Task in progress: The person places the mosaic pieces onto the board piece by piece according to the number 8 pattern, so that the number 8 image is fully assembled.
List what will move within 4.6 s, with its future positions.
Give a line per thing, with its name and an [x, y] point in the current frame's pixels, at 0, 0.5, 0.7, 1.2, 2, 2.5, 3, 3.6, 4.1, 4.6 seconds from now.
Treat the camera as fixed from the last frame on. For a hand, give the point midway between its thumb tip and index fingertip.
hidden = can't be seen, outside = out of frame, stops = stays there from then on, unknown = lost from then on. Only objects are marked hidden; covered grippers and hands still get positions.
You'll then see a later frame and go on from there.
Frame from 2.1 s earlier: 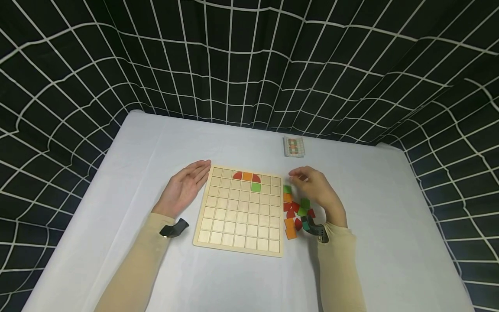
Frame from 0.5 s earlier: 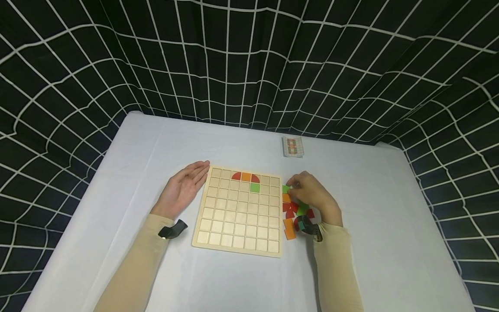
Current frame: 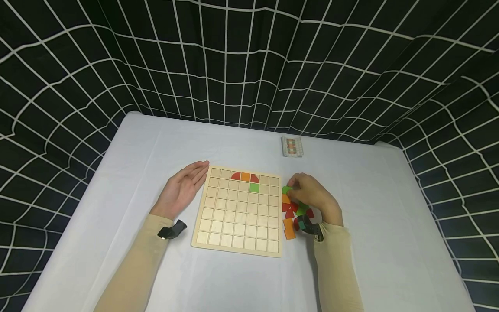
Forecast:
green square tile: [286, 190] [286, 180] [285, 178] [288, 174] [273, 159] [255, 158] [239, 161] [232, 174] [232, 183] [233, 185]
right hand: [294, 192] [295, 184] [295, 181] [296, 172] [284, 158] [265, 157] [248, 160] [239, 172] [237, 179] [236, 181]

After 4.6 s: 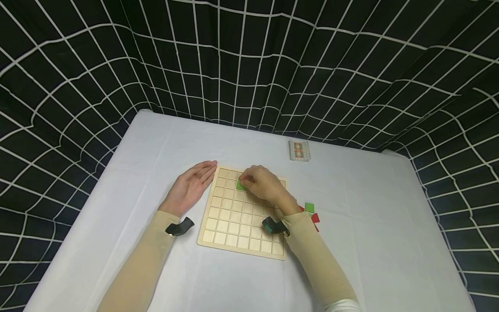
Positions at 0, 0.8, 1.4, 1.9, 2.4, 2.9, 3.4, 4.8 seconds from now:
red quarter-circle tile: [315, 218] [315, 218] [315, 218] [315, 218] [315, 218] [315, 218] [316, 218] [316, 199]
right hand: [244, 182] [245, 181] [263, 181] [298, 179] [319, 189] [327, 211] [325, 217] [319, 200]

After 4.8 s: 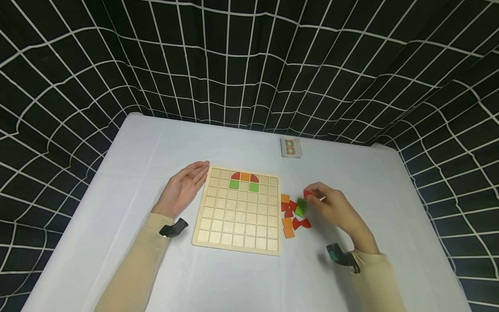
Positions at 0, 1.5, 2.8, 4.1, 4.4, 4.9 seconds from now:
red quarter-circle tile: [307, 194] [274, 179] [254, 192] [251, 197] stops
right hand: [310, 196] [281, 180] [261, 192] [258, 196] [257, 196] [256, 187]

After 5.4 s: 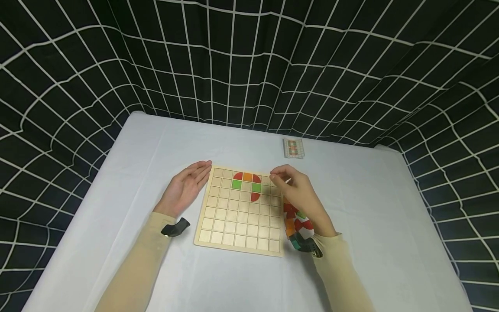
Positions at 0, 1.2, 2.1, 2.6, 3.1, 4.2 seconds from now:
orange square tile: [288, 199] [288, 199] [287, 199] [287, 199] [286, 182] [258, 177]
right hand: [275, 176] [305, 194] [294, 199] [295, 200] [295, 181] [266, 177]

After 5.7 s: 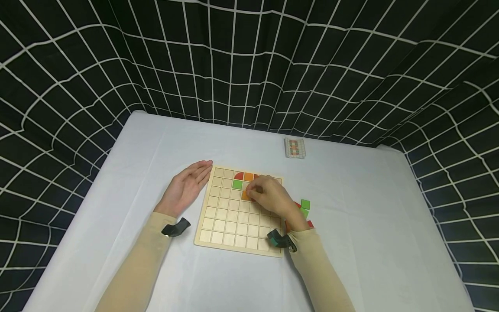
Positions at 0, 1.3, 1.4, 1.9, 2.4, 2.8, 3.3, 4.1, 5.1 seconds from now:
red quarter-circle tile: [296, 207] [296, 207] [296, 207] [296, 207] [296, 207] [296, 207] [296, 207] [295, 204] [270, 185]
right hand: [251, 193] [259, 183] [262, 181] [284, 180] [301, 192] [303, 194] [302, 202] [299, 206] [276, 184]

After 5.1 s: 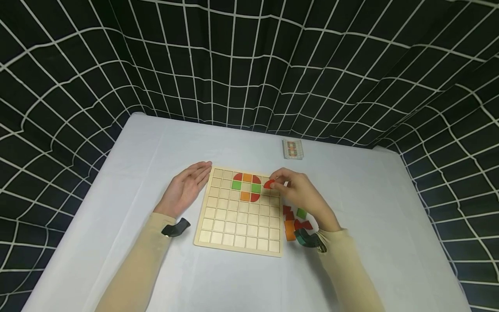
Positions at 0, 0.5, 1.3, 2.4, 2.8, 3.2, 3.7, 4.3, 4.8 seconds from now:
red quarter-circle tile: [269, 185] [256, 179] [242, 184] [235, 194] stops
right hand: [275, 184] [260, 178] [243, 184] [238, 192] [239, 193] [240, 193] [240, 189] [243, 189] [251, 177]

